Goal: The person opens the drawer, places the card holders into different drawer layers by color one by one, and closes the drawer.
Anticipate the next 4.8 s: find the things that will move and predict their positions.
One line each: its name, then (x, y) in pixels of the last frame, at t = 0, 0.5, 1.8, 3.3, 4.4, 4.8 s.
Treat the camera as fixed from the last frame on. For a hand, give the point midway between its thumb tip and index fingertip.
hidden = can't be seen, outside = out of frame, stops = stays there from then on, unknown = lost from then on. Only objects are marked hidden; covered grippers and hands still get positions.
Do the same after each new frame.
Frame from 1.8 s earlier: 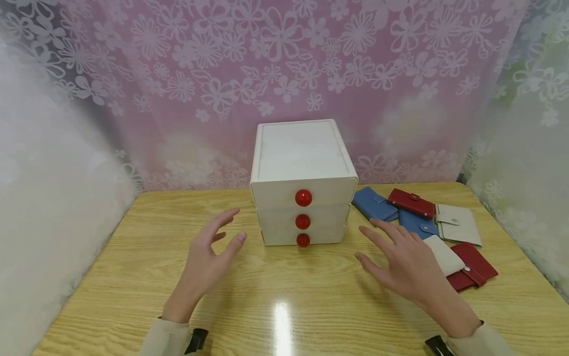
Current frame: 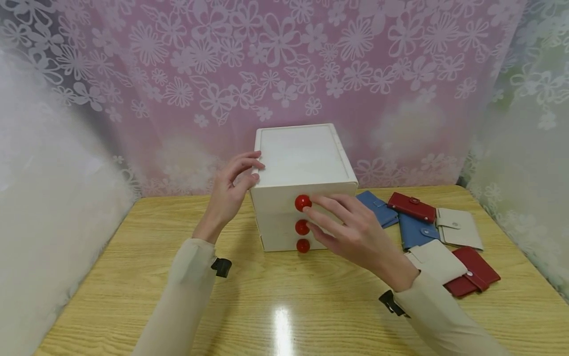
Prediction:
white drawer with red knob: (303, 198) (303, 198) (303, 197) (305, 202) (305, 208) (305, 210)
right hand: (312, 218) (306, 213) (307, 210) (306, 221) (307, 231) (307, 236)

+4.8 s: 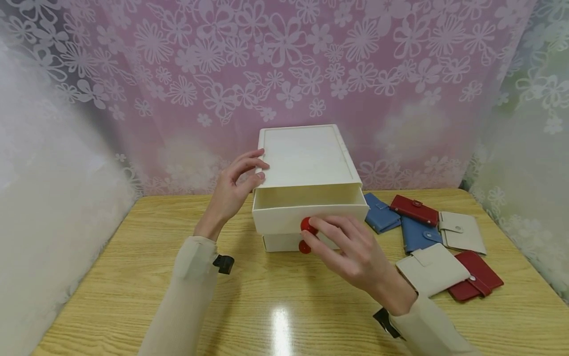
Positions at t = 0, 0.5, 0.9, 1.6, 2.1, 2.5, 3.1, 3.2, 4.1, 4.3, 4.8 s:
right hand: (311, 237) (312, 244) (313, 247) (315, 253) (317, 255) (328, 255) (350, 244) (354, 243) (394, 221) (397, 222) (401, 230)

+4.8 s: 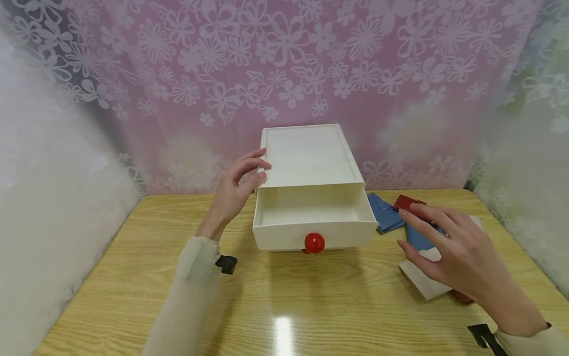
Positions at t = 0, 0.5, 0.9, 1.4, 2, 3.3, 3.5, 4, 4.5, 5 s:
cream card holder: (429, 278) (429, 278) (429, 278) (429, 278) (417, 265) (415, 253) (413, 243) (411, 238) (408, 230) (408, 223)
right hand: (405, 230) (400, 246) (405, 261) (410, 270) (409, 266) (414, 254) (422, 250) (432, 250) (436, 247) (439, 241)

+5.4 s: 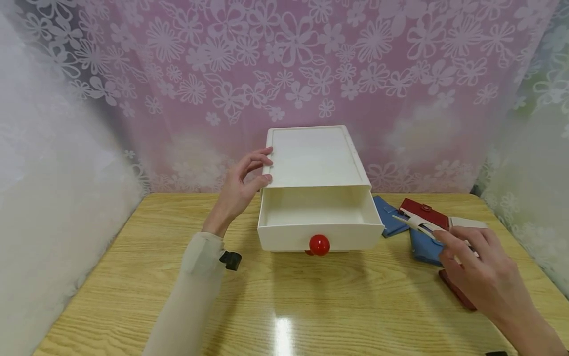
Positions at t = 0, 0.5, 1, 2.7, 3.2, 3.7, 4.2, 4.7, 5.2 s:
cream card holder: (424, 225) (424, 218) (429, 212) hidden (379, 199) (361, 202) (353, 202) (349, 206) (347, 208)
right hand: (446, 242) (456, 236) (463, 230) unknown

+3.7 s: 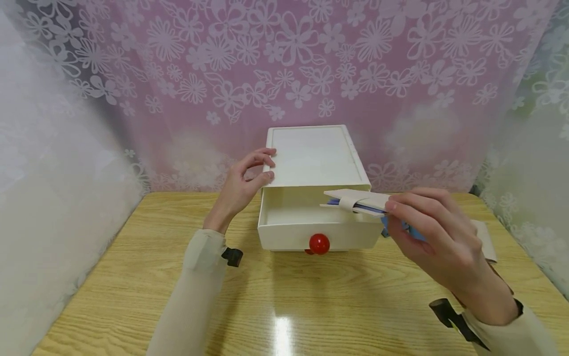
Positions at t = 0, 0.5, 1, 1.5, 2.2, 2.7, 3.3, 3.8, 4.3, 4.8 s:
cream card holder: (361, 202) (353, 202) (349, 205) (347, 207) (339, 209) (333, 207) stops
right hand: (394, 212) (379, 210) (371, 208) (368, 211) (360, 221) (382, 203) (424, 190) (435, 195) (443, 200) (451, 210)

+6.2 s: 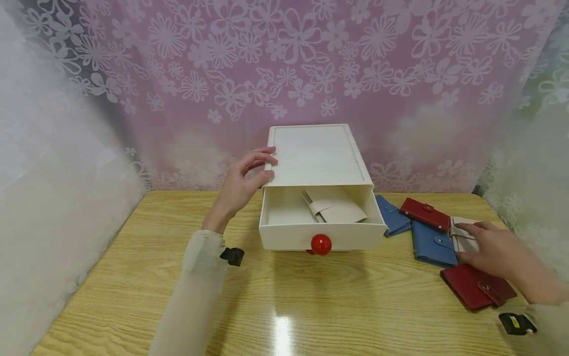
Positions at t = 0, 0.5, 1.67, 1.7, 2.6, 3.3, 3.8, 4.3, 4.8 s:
cream card holder: (467, 236) (467, 236) (473, 234) (473, 234) (470, 229) (471, 224) (473, 218) (468, 212) (466, 211)
right hand: (463, 241) (462, 240) (463, 235) (463, 236) (473, 236) (481, 232) (485, 231) (484, 224) (482, 225)

